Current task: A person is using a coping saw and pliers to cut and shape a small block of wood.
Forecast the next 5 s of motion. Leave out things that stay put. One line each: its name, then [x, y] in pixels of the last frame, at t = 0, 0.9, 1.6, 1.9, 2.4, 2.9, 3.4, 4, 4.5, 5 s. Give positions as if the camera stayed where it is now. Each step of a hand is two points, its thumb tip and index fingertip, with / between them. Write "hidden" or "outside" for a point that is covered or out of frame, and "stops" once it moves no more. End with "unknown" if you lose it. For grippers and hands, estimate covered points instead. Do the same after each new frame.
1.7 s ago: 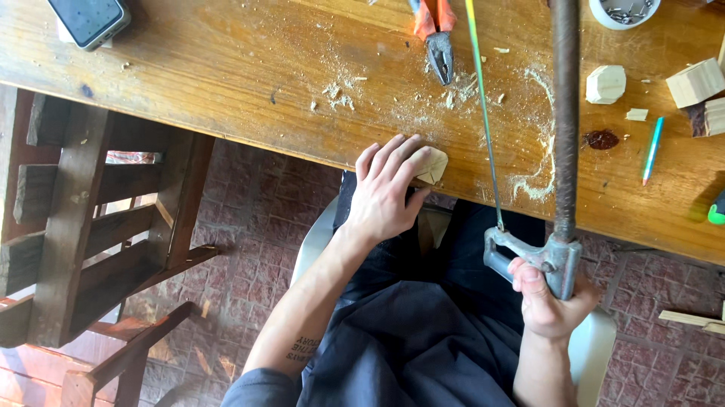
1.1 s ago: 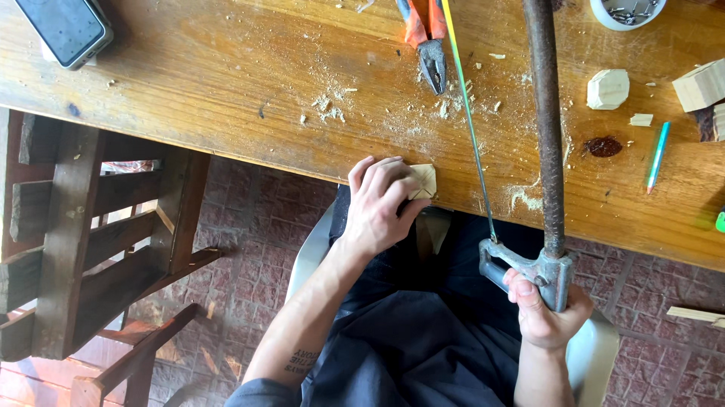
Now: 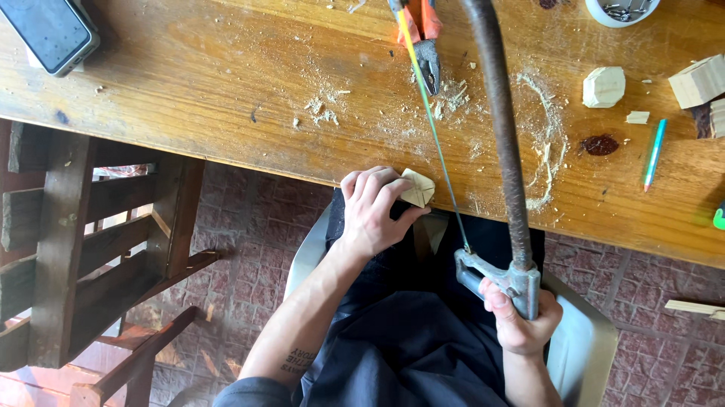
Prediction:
metal hacksaw with yellow-green blade: [509, 156] [455, 151] [455, 154] [446, 153] [462, 157] [449, 156] [468, 163] [631, 195] [605, 159] [637, 163]
small pencil-marked wood block: [416, 188] [420, 188] [423, 189] [423, 184] [425, 186] [424, 184] [421, 181] [423, 191] [420, 196] [439, 235]
left hand: [430, 205]/[409, 183] [428, 200]/[414, 188] [429, 204]/[420, 195] [426, 201]/[419, 196] [426, 197]/[418, 192] [422, 199]/[418, 194] [421, 202]/[416, 196] [421, 205]/[415, 198] [427, 212]/[420, 180] [435, 246]/[431, 227]
right hand: [494, 292]/[491, 304] [484, 293]/[483, 301] [484, 281]/[494, 304] [489, 282]/[507, 300] [495, 277]/[508, 302] [497, 281]/[513, 302] [500, 289]/[514, 310] [508, 307]/[504, 326] [515, 295]/[512, 314] [520, 304]/[521, 327]

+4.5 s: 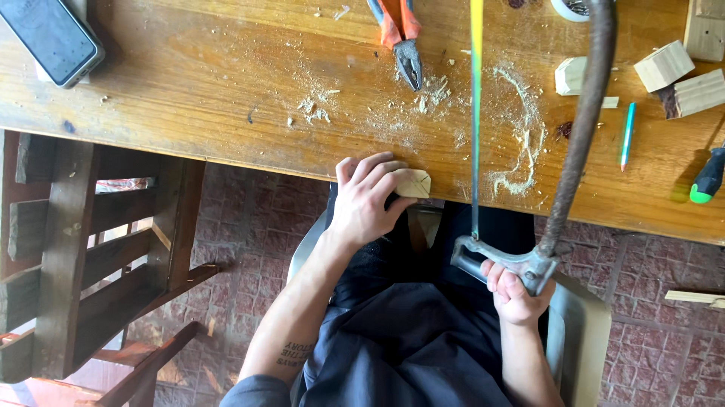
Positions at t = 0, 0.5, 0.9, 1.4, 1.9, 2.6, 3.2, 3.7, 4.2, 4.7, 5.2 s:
metal hacksaw with yellow-green blade: [582, 138] [609, 137] [568, 127] [539, 125] [526, 124] [531, 127] stops
small pencil-marked wood block: [412, 183] [431, 213] [422, 196] [411, 182] [427, 200] [439, 219] [441, 235] [441, 245] [437, 271] [436, 270] [439, 264]
left hand: [420, 199]/[411, 168] [427, 223]/[423, 205] [426, 211]/[424, 188] [419, 196]/[412, 176] [423, 208]/[431, 191] [436, 229]/[438, 211] [440, 232]/[443, 231] [436, 228]/[429, 255] [435, 255]/[426, 278] [431, 258]/[429, 278] [431, 235]/[426, 272]
right hand: [510, 277]/[508, 297] [515, 284]/[517, 307] [511, 278]/[512, 299] [510, 245]/[502, 275] [520, 215]/[496, 236] [504, 248]/[502, 242] [450, 244]/[453, 252] [454, 249]/[450, 265] [451, 283]/[446, 300] [449, 279]/[443, 301] [456, 267]/[450, 295]

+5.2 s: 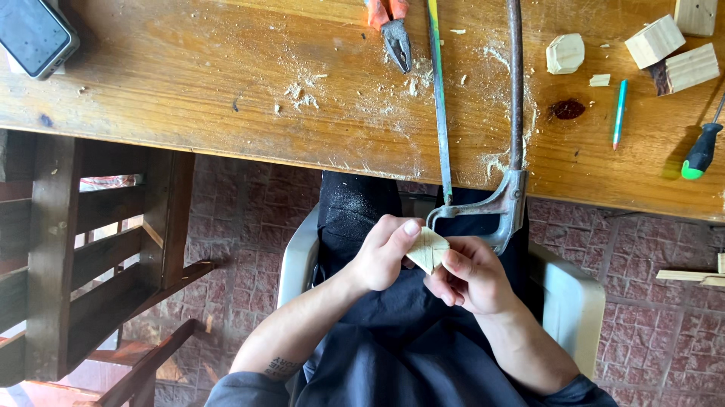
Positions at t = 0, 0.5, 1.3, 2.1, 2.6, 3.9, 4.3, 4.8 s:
metal hacksaw with yellow-green blade: [517, 110] [517, 110] [517, 110] [517, 110] [517, 110] [508, 112] [549, 110] [537, 116]
small pencil-marked wood block: [427, 250] [441, 231] [440, 230] [436, 215] [452, 215] [442, 212] [407, 167] [441, 138]
left hand: [418, 221]/[415, 259] [437, 255]/[443, 221] [437, 243]/[435, 217] [433, 229]/[428, 198] [444, 228]/[438, 203] [440, 219]/[435, 202] [410, 175]/[399, 157] [445, 153]/[437, 133]
right hand: [444, 253]/[439, 281] [451, 227]/[446, 257] [444, 236]/[453, 217] [446, 218]/[447, 203] [459, 221]/[461, 205] [505, 218]/[517, 211] [514, 229]/[512, 250] [519, 253]/[511, 271]

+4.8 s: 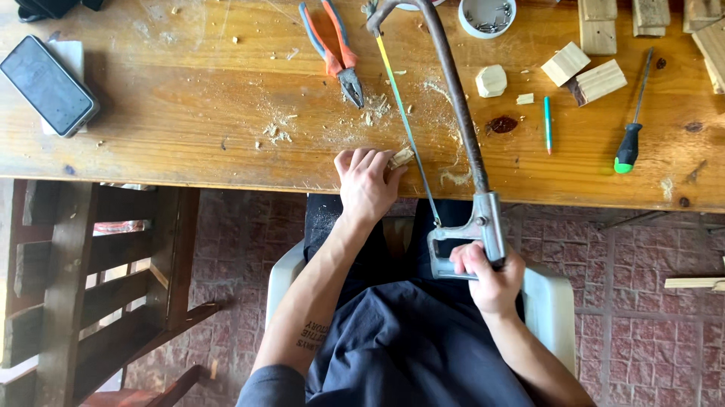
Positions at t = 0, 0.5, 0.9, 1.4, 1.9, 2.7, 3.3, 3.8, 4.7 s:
metal hacksaw with yellow-green blade: [467, 130] [465, 123] [468, 127] [465, 124] [456, 135] [454, 137] [441, 130] [418, 132] [411, 127]
small pencil-marked wood block: [399, 158] [400, 159] [400, 159] [403, 158] [409, 174] [411, 176] [417, 165] [414, 165] [410, 163]
left hand: [405, 171]/[394, 154] [406, 170]/[392, 157] [406, 170]/[393, 156] [408, 171]/[396, 156] [400, 175]/[409, 168] [407, 184]/[410, 169] [417, 175]/[413, 162] [413, 173]/[409, 161] [415, 169]/[405, 161]
right hand: [474, 249]/[471, 267] [472, 248]/[470, 261] [475, 249]/[472, 262] [478, 245]/[479, 260] [507, 274]/[507, 287] [505, 273]/[506, 287] [494, 263]/[500, 270] [486, 257]/[494, 260] [475, 249]/[490, 259]

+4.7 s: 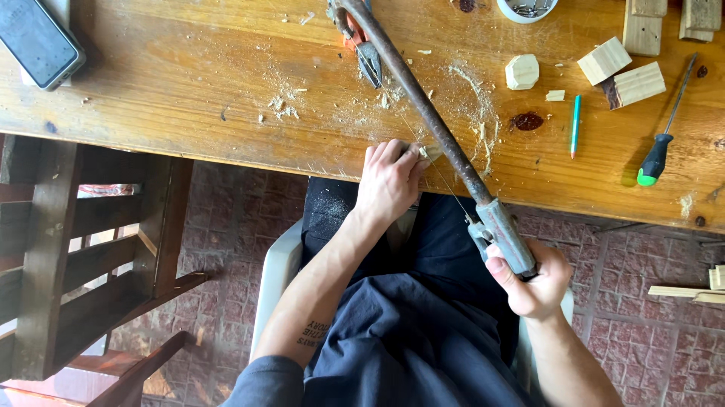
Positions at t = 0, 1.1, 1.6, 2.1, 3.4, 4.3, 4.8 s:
metal hacksaw with yellow-green blade: [431, 115] [398, 137] [443, 113] [484, 111] [499, 104] [494, 115] [487, 117]
left hand: [428, 161]/[418, 151] [419, 170]/[409, 170] [425, 168]/[415, 157] [423, 164]/[411, 164] [433, 165]/[423, 146] [434, 166]/[430, 152] [433, 163]/[432, 156]
right hand: [485, 254]/[500, 266] [462, 288]/[467, 269] [495, 263]/[496, 269] [535, 276]/[527, 265] [498, 249]/[497, 259] [480, 257]/[476, 263] [479, 257]/[483, 261]

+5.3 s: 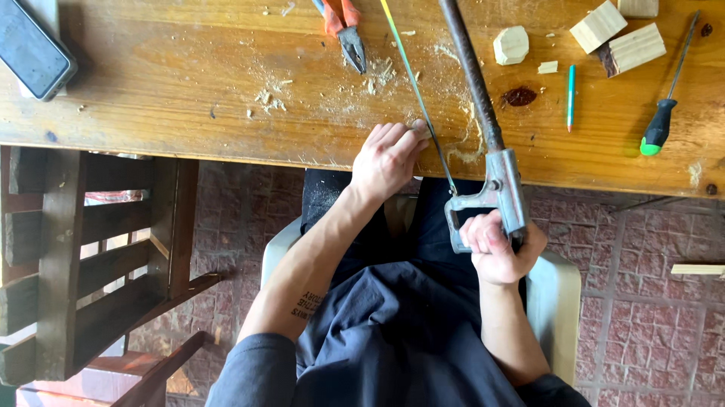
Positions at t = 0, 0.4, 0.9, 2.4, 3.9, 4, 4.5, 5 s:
metal hacksaw with yellow-green blade: [478, 88] [479, 106] [473, 87] [473, 81] [491, 91] [487, 78] [490, 88] [493, 91]
small pencil-marked wood block: [419, 130] [423, 137] [426, 131] [425, 133] [431, 136] [430, 133] [431, 140] [429, 140]
right hand: [487, 233]/[491, 241] [482, 248]/[483, 257] [477, 224]/[475, 231] [473, 233]/[482, 243] [480, 259]/[489, 262] [471, 240]/[480, 242] [468, 246]/[478, 248] [468, 251]/[478, 254]

